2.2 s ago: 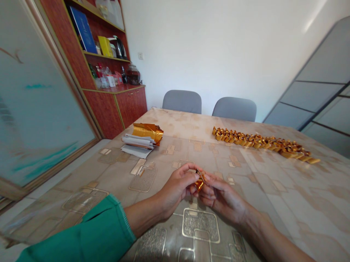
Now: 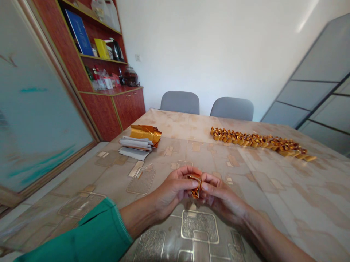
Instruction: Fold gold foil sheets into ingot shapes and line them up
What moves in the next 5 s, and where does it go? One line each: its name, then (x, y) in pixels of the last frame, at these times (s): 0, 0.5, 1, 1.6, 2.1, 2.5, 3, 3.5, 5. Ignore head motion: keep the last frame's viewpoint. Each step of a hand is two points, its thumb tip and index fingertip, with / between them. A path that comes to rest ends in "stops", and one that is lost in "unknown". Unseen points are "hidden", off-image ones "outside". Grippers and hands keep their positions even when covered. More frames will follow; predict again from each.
small gold foil ingot: (196, 186) (200, 172) (199, 176) (202, 182) (195, 171) (197, 174) (261, 160) (279, 153) hidden
left hand: (201, 186)/(200, 176) (201, 184)/(201, 167) (205, 186)/(204, 175) (207, 192)/(209, 179) (199, 176)/(195, 166) (198, 181)/(194, 166) (195, 178)/(195, 170) (194, 175)/(194, 171) (144, 121)/(144, 116)
right hand: (203, 186)/(203, 188) (207, 175)/(203, 177) (205, 175)/(195, 181) (199, 181)/(192, 182) (204, 178)/(200, 169) (202, 177)/(202, 179) (266, 161)/(263, 162) (281, 152)/(279, 154) (243, 160)/(239, 160)

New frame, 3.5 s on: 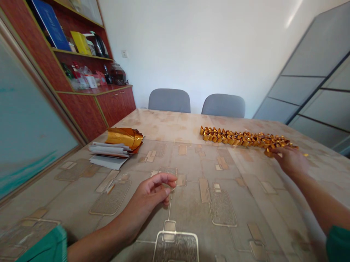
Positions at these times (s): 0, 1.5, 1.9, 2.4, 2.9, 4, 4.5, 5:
gold foil sheet with white back: hidden (121, 135) (125, 134) (125, 135) (137, 129) (203, 166) (199, 172) (197, 174)
left hand: (173, 188)/(175, 181) (117, 124)/(118, 117) (109, 131)/(108, 131) (108, 131)/(106, 131) (112, 122)/(109, 121) (114, 123)/(123, 113) (112, 129)/(116, 121) unknown
right hand: (273, 152)/(270, 154) (230, 165)/(227, 165) (207, 179)/(204, 181) (204, 180)/(203, 183) (206, 177)/(203, 166) (210, 169)/(206, 170) (206, 170)/(200, 172) (205, 172)/(203, 177)

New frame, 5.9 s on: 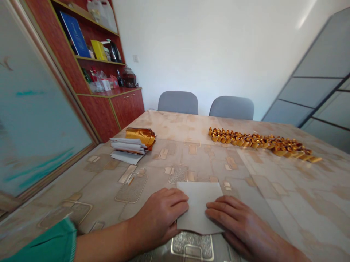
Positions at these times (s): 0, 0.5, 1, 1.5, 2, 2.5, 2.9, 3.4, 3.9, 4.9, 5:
gold foil sheet with white back: (199, 206) (200, 192) (200, 192) (202, 191) (197, 191) (198, 194) (198, 194) (198, 194) (199, 193) (204, 194) (206, 195)
left hand: (185, 217)/(189, 213) (182, 199)/(191, 177) (196, 256)/(204, 204) (201, 247)/(205, 205) (191, 209)/(189, 208) (183, 202)/(185, 201) (181, 195)/(181, 198) (183, 194)/(179, 195) (183, 194)/(179, 195) (190, 219)/(202, 209) (190, 219)/(202, 209)
right hand: (220, 224)/(206, 218) (212, 191)/(207, 177) (219, 190)/(210, 176) (228, 210)/(217, 208) (200, 209)/(199, 210) (201, 208)/(196, 210) (201, 203)/(204, 214) (202, 203)/(203, 212) (200, 206)/(190, 196) (205, 213)/(201, 213) (207, 219)/(201, 215)

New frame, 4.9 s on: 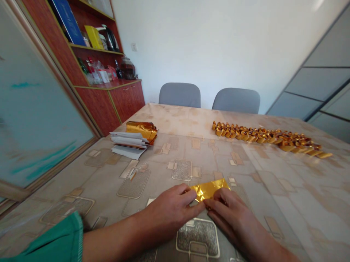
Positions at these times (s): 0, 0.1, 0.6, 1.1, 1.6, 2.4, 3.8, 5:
gold foil sheet with white back: (209, 190) (210, 191) (210, 192) (211, 192) (213, 192) (206, 187) (208, 196) (201, 194)
left hand: (195, 215)/(206, 205) (195, 214)/(207, 205) (193, 214)/(206, 206) (174, 194)/(185, 188) (198, 237)/(207, 202) (201, 195)/(200, 195) (188, 174)/(194, 181) (195, 212)/(194, 216)
right hand: (209, 209)/(205, 209) (212, 215)/(206, 211) (217, 221)/(205, 214) (215, 221)/(206, 222) (214, 220)/(208, 220) (205, 198)/(205, 202) (219, 208)/(215, 211) (204, 207)/(199, 192)

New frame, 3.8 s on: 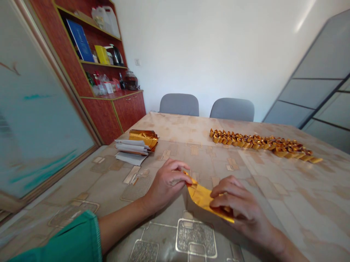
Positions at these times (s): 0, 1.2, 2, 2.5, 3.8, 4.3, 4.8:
gold foil sheet with white back: (205, 197) (199, 197) (192, 197) (190, 200) (193, 200) (197, 200) (198, 202)
left hand: (187, 178)/(192, 184) (194, 215)/(192, 219) (188, 209)/(182, 211) (179, 204)/(175, 208) (185, 223)/(192, 213) (194, 213)/(190, 215) (193, 204)/(193, 205)
right hand: (214, 208)/(211, 211) (201, 210)/(197, 195) (196, 208)/(199, 215) (197, 204)/(198, 213) (198, 207)/(196, 203) (208, 195)/(201, 191) (207, 199)/(198, 179)

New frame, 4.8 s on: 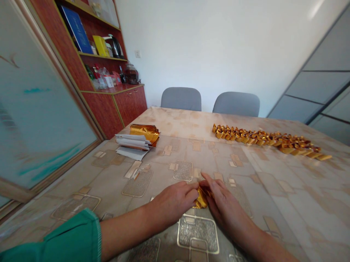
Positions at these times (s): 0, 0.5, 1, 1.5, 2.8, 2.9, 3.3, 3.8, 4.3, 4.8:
gold foil sheet with white back: (200, 198) (202, 194) (204, 195) (201, 195) (191, 178) (193, 179) (202, 175) (207, 172) (209, 169) (210, 167)
left hand: (195, 199)/(195, 201) (196, 199)/(199, 198) (195, 203)/(199, 195) (194, 201)/(197, 198) (186, 170)/(184, 184) (188, 170)/(186, 184) (198, 181)/(199, 182) (198, 199)/(199, 186) (192, 190)/(188, 189) (193, 183)/(187, 187)
right hand: (209, 195)/(200, 175) (211, 213)/(198, 206) (208, 222)/(197, 216) (208, 185)/(207, 190) (207, 183)/(203, 183) (195, 194)/(190, 186) (201, 187)/(198, 188) (207, 179)/(207, 186) (208, 178)/(211, 185) (209, 176)/(212, 184)

